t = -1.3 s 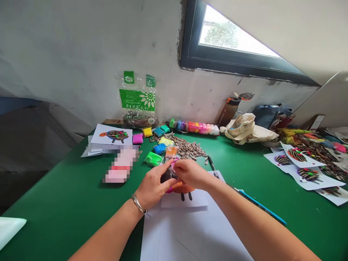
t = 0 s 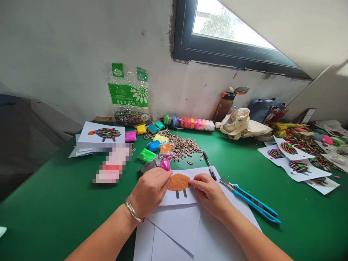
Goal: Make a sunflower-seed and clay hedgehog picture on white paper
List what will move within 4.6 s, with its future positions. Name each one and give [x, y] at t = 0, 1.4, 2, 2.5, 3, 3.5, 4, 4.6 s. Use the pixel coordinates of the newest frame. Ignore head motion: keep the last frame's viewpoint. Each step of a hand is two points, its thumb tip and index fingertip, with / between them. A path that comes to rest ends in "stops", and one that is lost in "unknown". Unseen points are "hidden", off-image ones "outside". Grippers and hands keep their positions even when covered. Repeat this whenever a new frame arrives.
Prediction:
white card with orange clay hedgehog: [178, 186] [178, 186] [178, 187] [178, 186] [178, 186] [178, 186] [178, 186] [184, 198]
left hand: [170, 179]/[176, 174] [163, 178]/[172, 177] [163, 178]/[172, 176] [162, 178]/[171, 176] [161, 179]/[170, 176] [161, 179]/[171, 177] [162, 180]/[171, 177] [158, 171]/[164, 169]
right hand: [199, 185]/[187, 183] [200, 186]/[189, 184] [199, 185]/[189, 182] [194, 181]/[190, 184] [197, 181]/[190, 181] [200, 185]/[190, 183] [200, 185]/[190, 186] [185, 157]/[180, 156]

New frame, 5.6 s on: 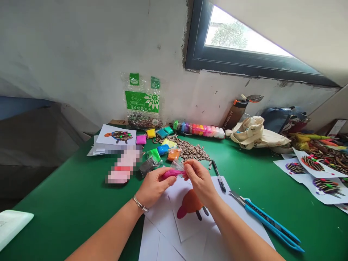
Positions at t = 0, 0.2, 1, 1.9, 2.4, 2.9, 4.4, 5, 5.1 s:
magenta clay bag: [173, 171] [173, 172] [167, 165] [165, 165] [165, 166] [166, 167] [170, 169] stops
white card with orange clay hedgehog: [192, 205] [192, 205] [193, 194] stops
left hand: [177, 177]/[179, 172] [178, 178]/[179, 175] [171, 169]/[170, 169] [169, 168]/[167, 165] [169, 169]/[166, 164] [170, 170]/[169, 165] [173, 174]/[170, 167] stops
right hand: [186, 166]/[184, 168] [183, 170]/[183, 177] [186, 209]/[179, 206] [199, 169]/[196, 167] [201, 169]/[198, 173] [198, 166]/[192, 165] [215, 192]/[212, 198] [213, 192]/[207, 195] [213, 192]/[207, 195]

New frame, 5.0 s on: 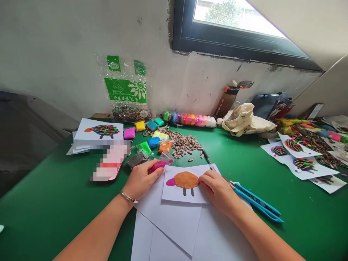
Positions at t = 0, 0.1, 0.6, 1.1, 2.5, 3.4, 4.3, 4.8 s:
magenta clay bag: [160, 163] [160, 163] [160, 163] [159, 163] [153, 161] stops
white card with orange clay hedgehog: [186, 183] [186, 183] [186, 183] [186, 183] [183, 182] [172, 192] stops
left hand: [163, 168]/[160, 161] [163, 168]/[160, 161] [163, 168]/[160, 161] [163, 167]/[160, 161] [166, 175]/[169, 175] [168, 170]/[175, 175] [173, 176]/[174, 187] [168, 171]/[175, 183]
right hand: [204, 181]/[198, 185] [204, 181]/[198, 185] [206, 182]/[202, 188] [204, 176]/[204, 181] [200, 180]/[196, 181] [180, 174]/[177, 179] [166, 177]/[162, 179] [164, 173]/[161, 177]

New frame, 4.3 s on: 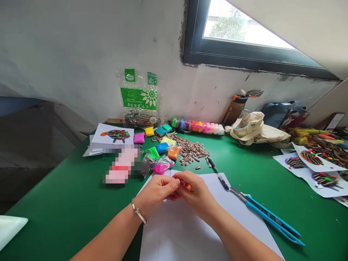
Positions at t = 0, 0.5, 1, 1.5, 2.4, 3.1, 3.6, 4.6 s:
left hand: [183, 181]/[184, 193] [179, 176]/[185, 189] [173, 170]/[185, 185] [177, 173]/[187, 185] [179, 173]/[183, 172] [176, 180]/[180, 179] [174, 180]/[179, 181] [173, 180]/[177, 179]
right hand: [176, 183]/[172, 184] [174, 178]/[171, 182] [176, 176]/[171, 182] [179, 176]/[176, 186] [181, 181]/[182, 176] [180, 185]/[178, 190] [179, 186]/[176, 191] [188, 193]/[175, 190]

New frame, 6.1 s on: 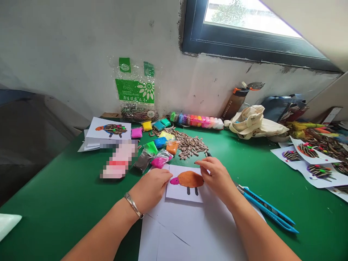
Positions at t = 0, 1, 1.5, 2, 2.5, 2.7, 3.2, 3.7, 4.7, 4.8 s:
left hand: [166, 179]/[175, 180] [164, 194]/[176, 183] [165, 195]/[176, 184] [166, 195]/[174, 185] [166, 196]/[174, 185] [167, 195]/[174, 183] [166, 195]/[175, 185] [171, 196]/[179, 183] stops
right hand: [203, 167]/[194, 164] [202, 158]/[198, 157] [180, 181]/[177, 186] [178, 184]/[177, 188] [178, 182]/[177, 187] [179, 181]/[177, 187] [178, 182]/[177, 188] [190, 171]/[185, 174] [199, 160]/[196, 161] [199, 160]/[196, 161]

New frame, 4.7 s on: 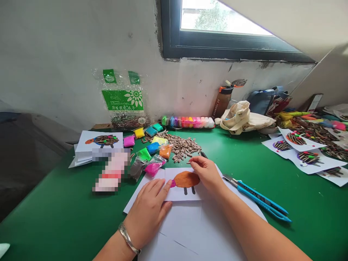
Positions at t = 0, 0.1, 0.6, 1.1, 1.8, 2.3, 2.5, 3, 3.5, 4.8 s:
right hand: [191, 163]/[189, 164] [191, 163]/[189, 163] [192, 161]/[191, 161] [189, 165]/[187, 165] [174, 178]/[174, 183] [175, 177]/[174, 183] [173, 178]/[172, 183] [170, 179]/[170, 186] [168, 183]/[169, 187] [178, 187]/[175, 191]

